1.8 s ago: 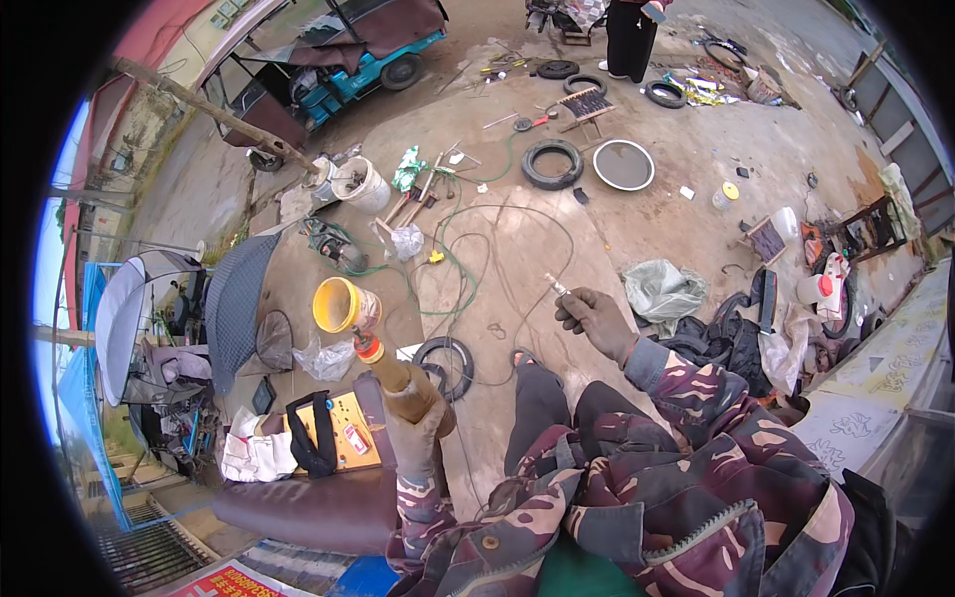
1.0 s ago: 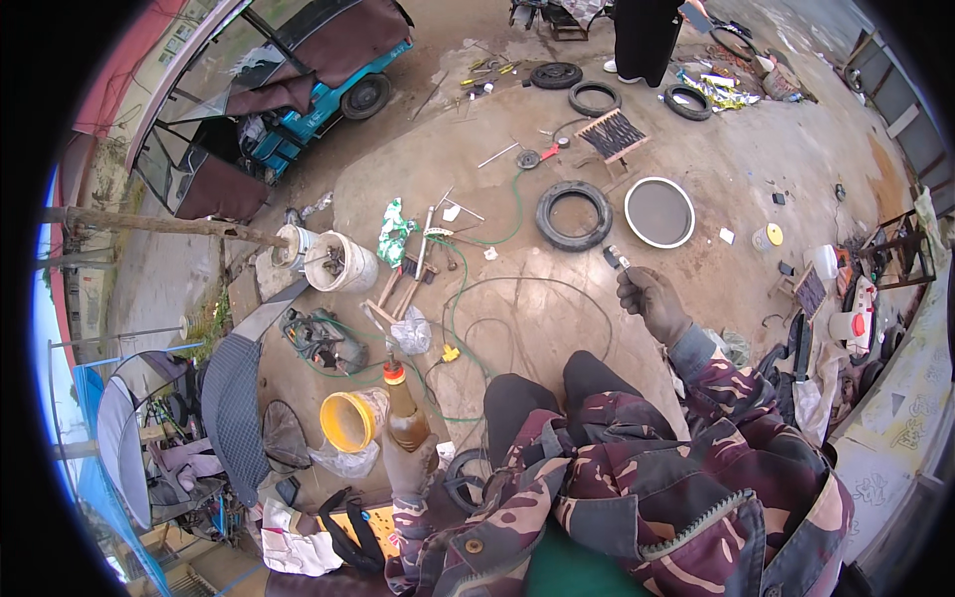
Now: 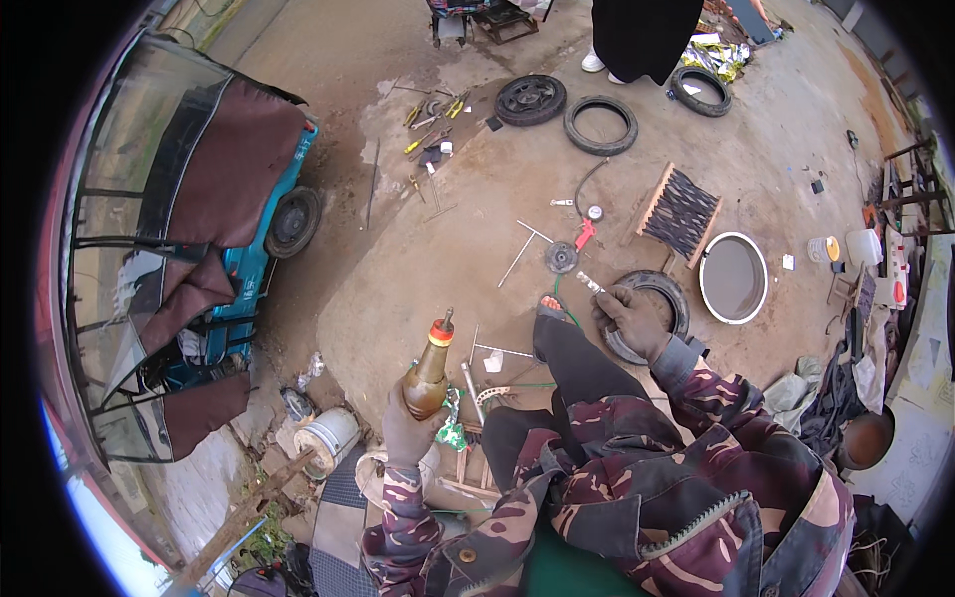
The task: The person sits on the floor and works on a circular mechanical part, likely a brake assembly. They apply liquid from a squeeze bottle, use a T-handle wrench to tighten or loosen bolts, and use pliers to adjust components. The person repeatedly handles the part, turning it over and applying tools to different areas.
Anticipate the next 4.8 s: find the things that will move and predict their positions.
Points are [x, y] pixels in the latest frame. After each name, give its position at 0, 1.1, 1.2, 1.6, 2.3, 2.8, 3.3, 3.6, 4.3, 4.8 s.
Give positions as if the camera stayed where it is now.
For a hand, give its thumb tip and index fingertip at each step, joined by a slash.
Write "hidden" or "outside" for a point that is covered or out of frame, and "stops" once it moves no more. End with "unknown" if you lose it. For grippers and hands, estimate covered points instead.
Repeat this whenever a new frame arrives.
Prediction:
amber squeeze bottle with red cap: [428, 373] [505, 212] stops
small metal brake cam shaft: [591, 284] [557, 224] [559, 222] [552, 222] stops
left hand: [446, 407]/[410, 376] [483, 219]/[493, 198] stops
right hand: [600, 294]/[592, 306] [558, 230]/[555, 237] [558, 228]/[555, 235] [551, 228]/[548, 235] stops

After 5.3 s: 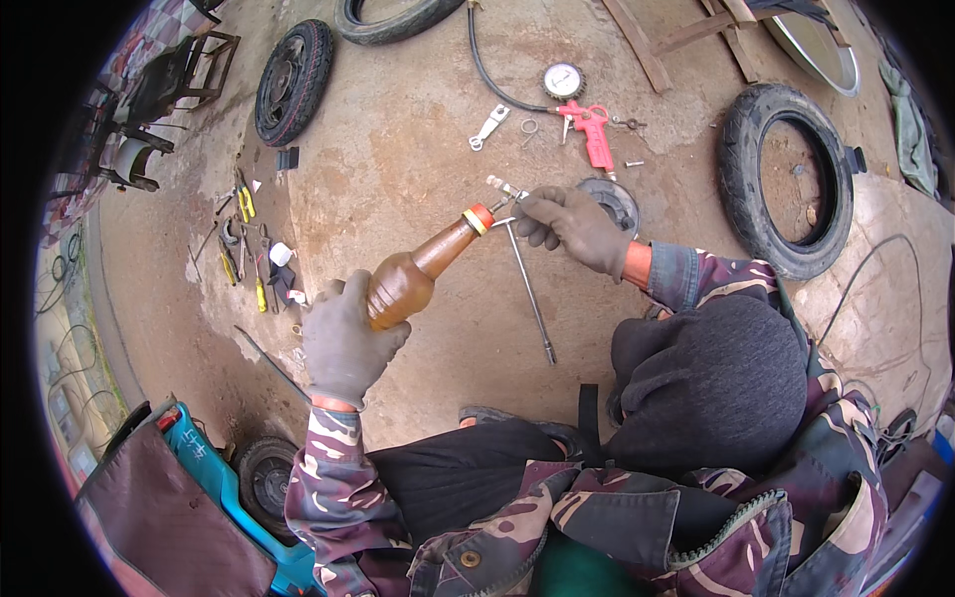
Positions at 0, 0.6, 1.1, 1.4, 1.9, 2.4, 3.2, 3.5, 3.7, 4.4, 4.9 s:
amber squeeze bottle with red cap: [421, 269] [420, 262] [416, 257] [426, 262] [427, 263] [430, 270] [579, 152] [704, 123] [716, 112] [707, 108] [707, 108]
small metal brake cam shaft: [509, 190] [512, 181] [510, 182] [511, 192] [515, 197] [523, 211] [589, 244] [617, 263] [626, 262] [628, 235] [626, 207]
round gray brake backing plate: [609, 203] [609, 203] [609, 203] [609, 203] [609, 203] [609, 203] [609, 203] [609, 203] [609, 203] [609, 203] [609, 235]
left hand: [395, 326]/[368, 285] [398, 321]/[370, 277] [393, 322]/[365, 276] [398, 324]/[372, 279] [397, 325]/[372, 280] [398, 329]/[376, 283] [560, 216]/[539, 137] [683, 165]/[678, 102] [693, 151]/[688, 92] [582, 189]/[566, 175] [594, 213]/[585, 208]
right hand: [525, 202]/[518, 217] [531, 192]/[517, 209] [529, 201]/[530, 208] [536, 204]/[530, 192] [541, 207]/[536, 194] [546, 216]/[539, 204] [607, 257]/[596, 240] [637, 275]/[627, 254] [646, 278]/[639, 262] [646, 248]/[641, 251] [644, 223]/[638, 230]

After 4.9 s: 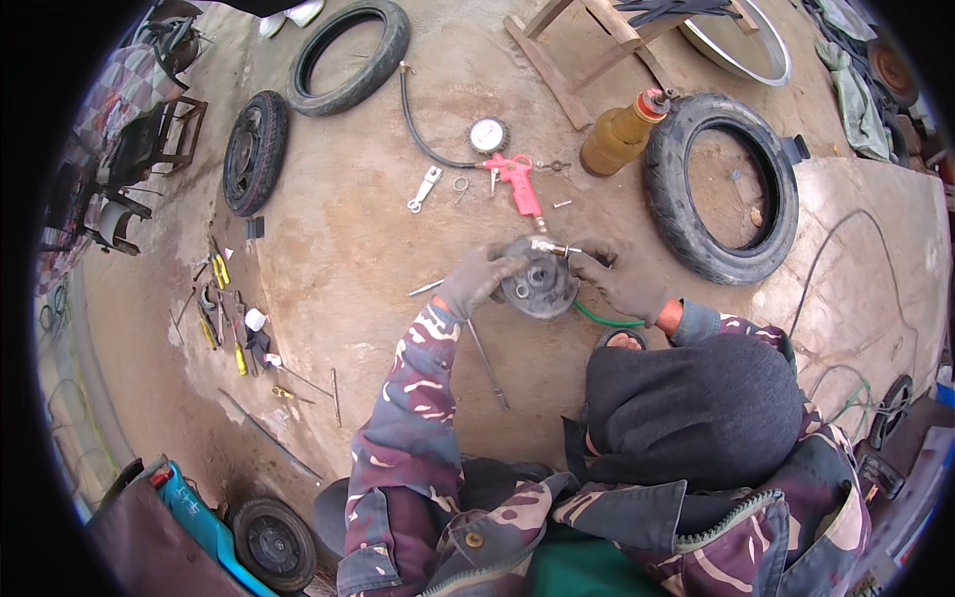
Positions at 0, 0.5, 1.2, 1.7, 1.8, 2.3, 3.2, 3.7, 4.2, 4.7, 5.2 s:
small metal brake cam shaft: [554, 248] [468, 238] [465, 252] [467, 256] [468, 254] [461, 242] [478, 240] [479, 246] [487, 241] [488, 239] [494, 245]
round gray brake backing plate: [539, 278] [400, 237] [406, 253] [407, 257] [412, 254] [414, 249] [427, 284] [432, 281] [438, 280] [445, 280] [447, 282]
left hand: [525, 258]/[521, 254] [425, 254]/[419, 239] [440, 270]/[431, 267] [440, 267]/[429, 266] [442, 268]/[431, 265] [443, 270]/[432, 251] [451, 282]/[435, 250] [457, 280]/[445, 257] [461, 280]/[447, 252] [466, 281]/[451, 251] [471, 280]/[458, 259]
right hand: [571, 260]/[569, 267] [495, 244]/[501, 239] [477, 262]/[500, 255] [477, 263]/[491, 251] [480, 263]/[496, 254] [471, 233]/[473, 270] [481, 257]/[502, 254] [480, 261]/[506, 246] [485, 254]/[506, 249] [485, 256]/[501, 257] [487, 250]/[509, 249]

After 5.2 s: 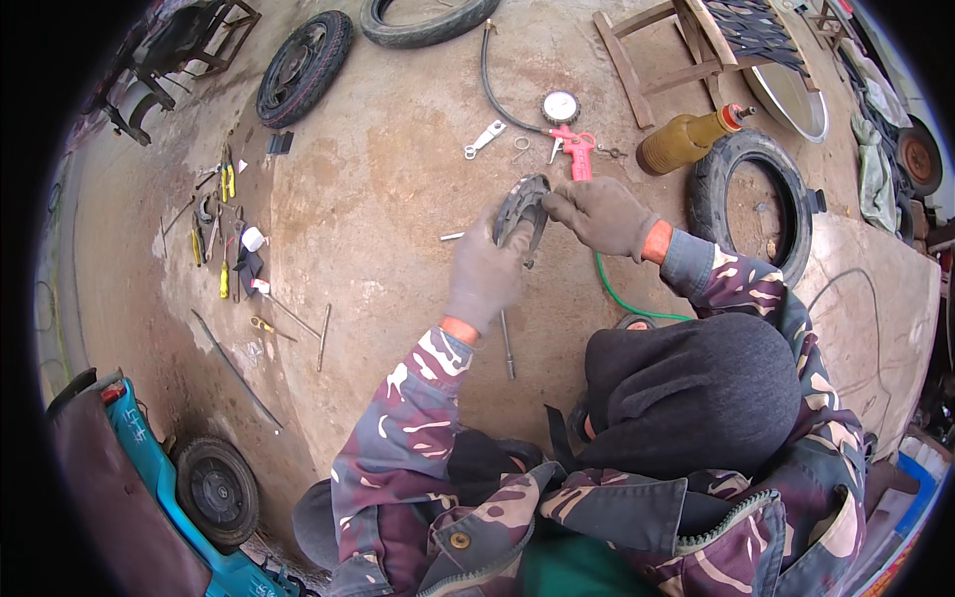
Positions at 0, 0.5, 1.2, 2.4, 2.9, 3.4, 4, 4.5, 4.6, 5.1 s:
small metal brake cam shaft: [550, 205] [551, 213] [569, 218] hidden hidden [559, 203] [560, 215] [561, 225] hidden hidden
round gray brake backing plate: [522, 215] [526, 230] [544, 227] [533, 226] [530, 223] [531, 222] [539, 227] stops
left hand: [530, 228]/[515, 207] [528, 232]/[511, 218] [543, 237]/[531, 216] [534, 237]/[517, 210] [533, 236]/[517, 209] [536, 236]/[519, 209] [541, 241]/[526, 215] [540, 244]/[523, 220] [542, 237]/[527, 210] [544, 243]/[531, 217]
right hand: [549, 204]/[562, 213] [551, 225]/[573, 222] [567, 224]/[591, 219] [554, 225]/[571, 231] [554, 210]/[567, 228] [556, 214]/[575, 227] [558, 225]/[576, 242] [563, 226]/[582, 240] [568, 208]/[575, 238] [570, 216]/[575, 242]

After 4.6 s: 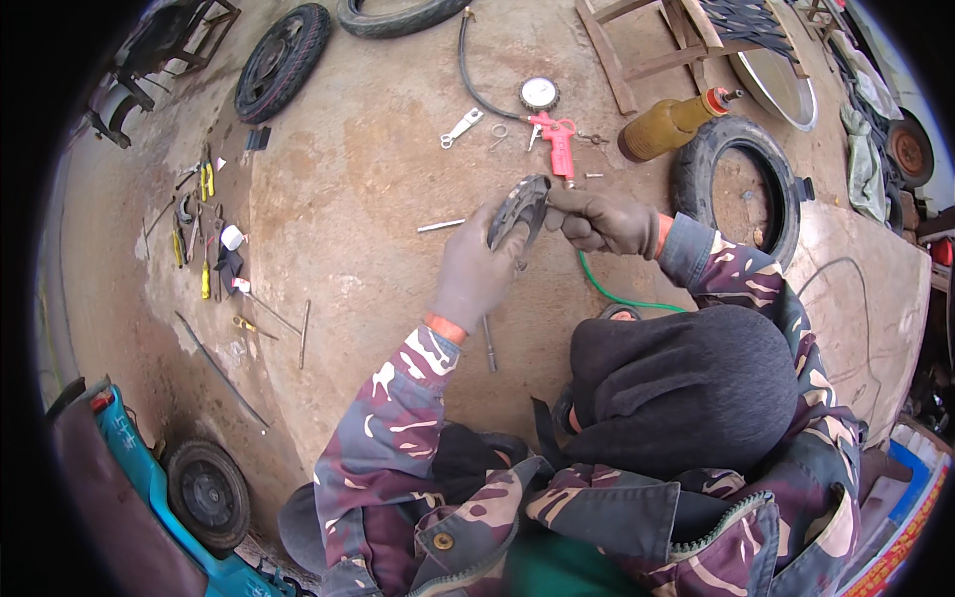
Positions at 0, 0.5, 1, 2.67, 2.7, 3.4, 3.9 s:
round gray brake backing plate: [519, 215] [520, 219] [512, 218] [491, 207] [491, 207] [516, 207] [528, 202]
left hand: [521, 226]/[505, 198] [523, 232]/[509, 206] [518, 230]/[497, 204] [485, 217]/[484, 199] [489, 219]/[483, 197] [520, 226]/[511, 193] [530, 224]/[521, 189]
right hand: [548, 195]/[555, 227] [549, 204]/[555, 231] [539, 206]/[553, 234] [558, 196]/[560, 239] [557, 197]/[560, 239] [549, 190]/[548, 227] [564, 183]/[568, 214]

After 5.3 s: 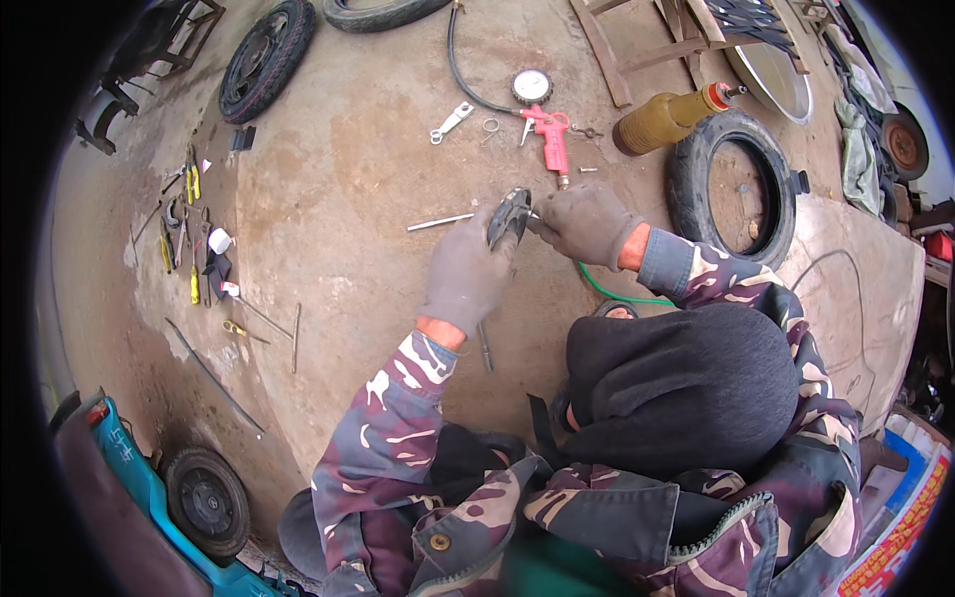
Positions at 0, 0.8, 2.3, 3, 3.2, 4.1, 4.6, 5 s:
small metal brake cam shaft: [531, 213] hidden [541, 213] [534, 214] [554, 175] [563, 186] [574, 162] [558, 179]
round gray brake backing plate: [509, 218] [518, 211] [516, 220] [451, 198] [479, 209] [498, 204] [496, 213] [494, 212]
left hand: [507, 235]/[496, 209] [521, 230]/[508, 204] [517, 234]/[504, 211] [460, 207]/[435, 191] [466, 211]/[463, 197] [473, 209]/[493, 199] [486, 223]/[491, 210] [486, 219]/[472, 205]
right hand: [530, 228]/[555, 223] [549, 193]/[549, 230] [537, 228]/[562, 235] [550, 230]/[563, 252] [566, 196]/[555, 224] [575, 178]/[552, 199] [585, 180]/[561, 199] [567, 193]/[550, 219]

